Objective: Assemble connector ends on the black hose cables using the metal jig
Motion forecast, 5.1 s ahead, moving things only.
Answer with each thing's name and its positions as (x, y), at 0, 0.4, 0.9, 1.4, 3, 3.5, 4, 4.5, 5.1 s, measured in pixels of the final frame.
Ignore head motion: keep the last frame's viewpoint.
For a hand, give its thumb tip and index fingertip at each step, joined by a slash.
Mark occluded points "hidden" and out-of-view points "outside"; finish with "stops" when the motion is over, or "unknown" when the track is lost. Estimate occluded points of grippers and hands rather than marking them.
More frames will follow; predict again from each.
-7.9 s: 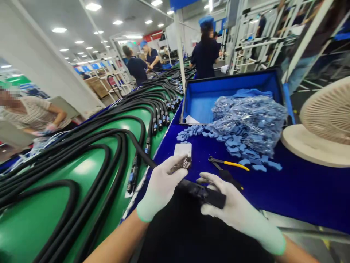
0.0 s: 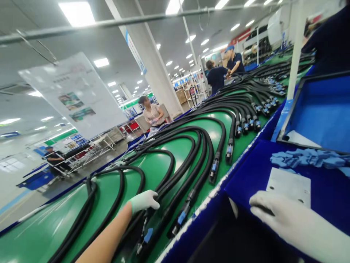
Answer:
black corrugated hose with connector: (186, 162) (164, 133) (221, 151) (221, 145) (205, 146) (227, 140) (250, 145) (242, 147) (240, 150)
pliers with yellow and black handles: outside outside outside outside (330, 253) hidden hidden hidden hidden
left hand: (157, 204)/(158, 195) (161, 163)/(165, 163) (254, 236)/(267, 238) (274, 207)/(271, 199) (309, 214)/(305, 199) (286, 184)/(288, 170) (325, 225)/outside (315, 236)/(338, 244) (312, 243)/(317, 197)
right hand: (250, 208)/(253, 211) (229, 257)/(218, 206) outside outside (299, 240)/(288, 232) outside outside outside outside/(326, 209)

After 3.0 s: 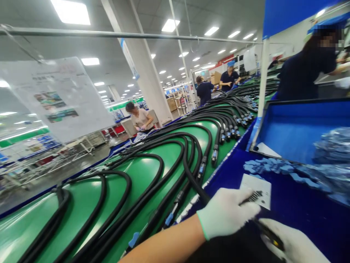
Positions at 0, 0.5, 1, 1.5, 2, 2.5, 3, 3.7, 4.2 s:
black corrugated hose with connector: (185, 152) (203, 148) (218, 151) (214, 153) (212, 156) (217, 161) (231, 116) (230, 120) (203, 122)
pliers with yellow and black handles: (271, 236) outside stops
small blue plastic clip: hidden hidden hidden hidden hidden hidden outside (256, 174) (215, 175)
left hand: (257, 206)/(257, 195) (244, 183)/(248, 173) (268, 213)/(286, 213) (263, 224)/(276, 228) (263, 231)/(266, 194) (238, 196)/(239, 195) (253, 153)/(247, 149) (252, 159)/(248, 155) (213, 155)/(213, 156)
right hand: (256, 232)/(250, 227) outside/(291, 216) (298, 243)/(283, 214) (292, 245)/(287, 205) (284, 253)/(271, 202) outside/(275, 245) outside (255, 180)/(257, 184) (244, 178)/(243, 179)

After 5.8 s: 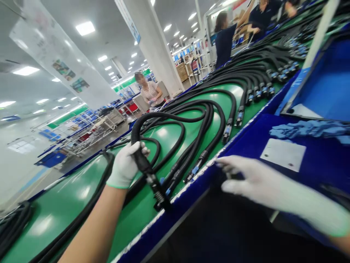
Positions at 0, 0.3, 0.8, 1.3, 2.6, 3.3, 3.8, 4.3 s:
black corrugated hose with connector: (143, 119) (169, 112) (203, 135) (208, 134) (206, 130) (209, 131) (222, 128) (223, 132)
pliers with yellow and black handles: (337, 194) (337, 194) (337, 194) (319, 203) (299, 189) outside outside outside
left hand: (140, 144)/(141, 142) (192, 139)/(183, 136) (242, 189)/(242, 188) (253, 165)/(249, 159) (264, 163)/(266, 159) (284, 160)/(282, 153) (295, 165)/(296, 155) (292, 188)/(313, 190)
right hand: (226, 184)/(218, 160) (227, 200)/(215, 176) (310, 212)/(320, 204) (348, 219)/(300, 188) (305, 196)/(273, 181) (287, 179)/(282, 183) (343, 206)/(335, 179) (316, 208)/(309, 185)

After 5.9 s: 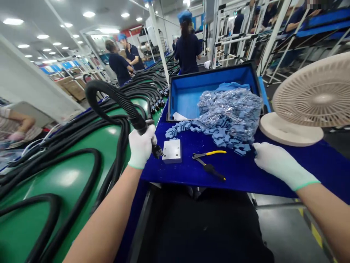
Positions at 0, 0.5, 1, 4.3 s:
black corrugated hose with connector: (94, 86) (111, 87) (112, 92) (116, 142)
small blue plastic clip: (253, 148) (226, 149) (173, 145) hidden
left hand: (155, 127)/(154, 123) (163, 131)/(162, 129) (165, 132)/(163, 128) outside
right hand: (259, 156)/(256, 150) (225, 154)/(219, 144) (177, 150)/(169, 145) unknown

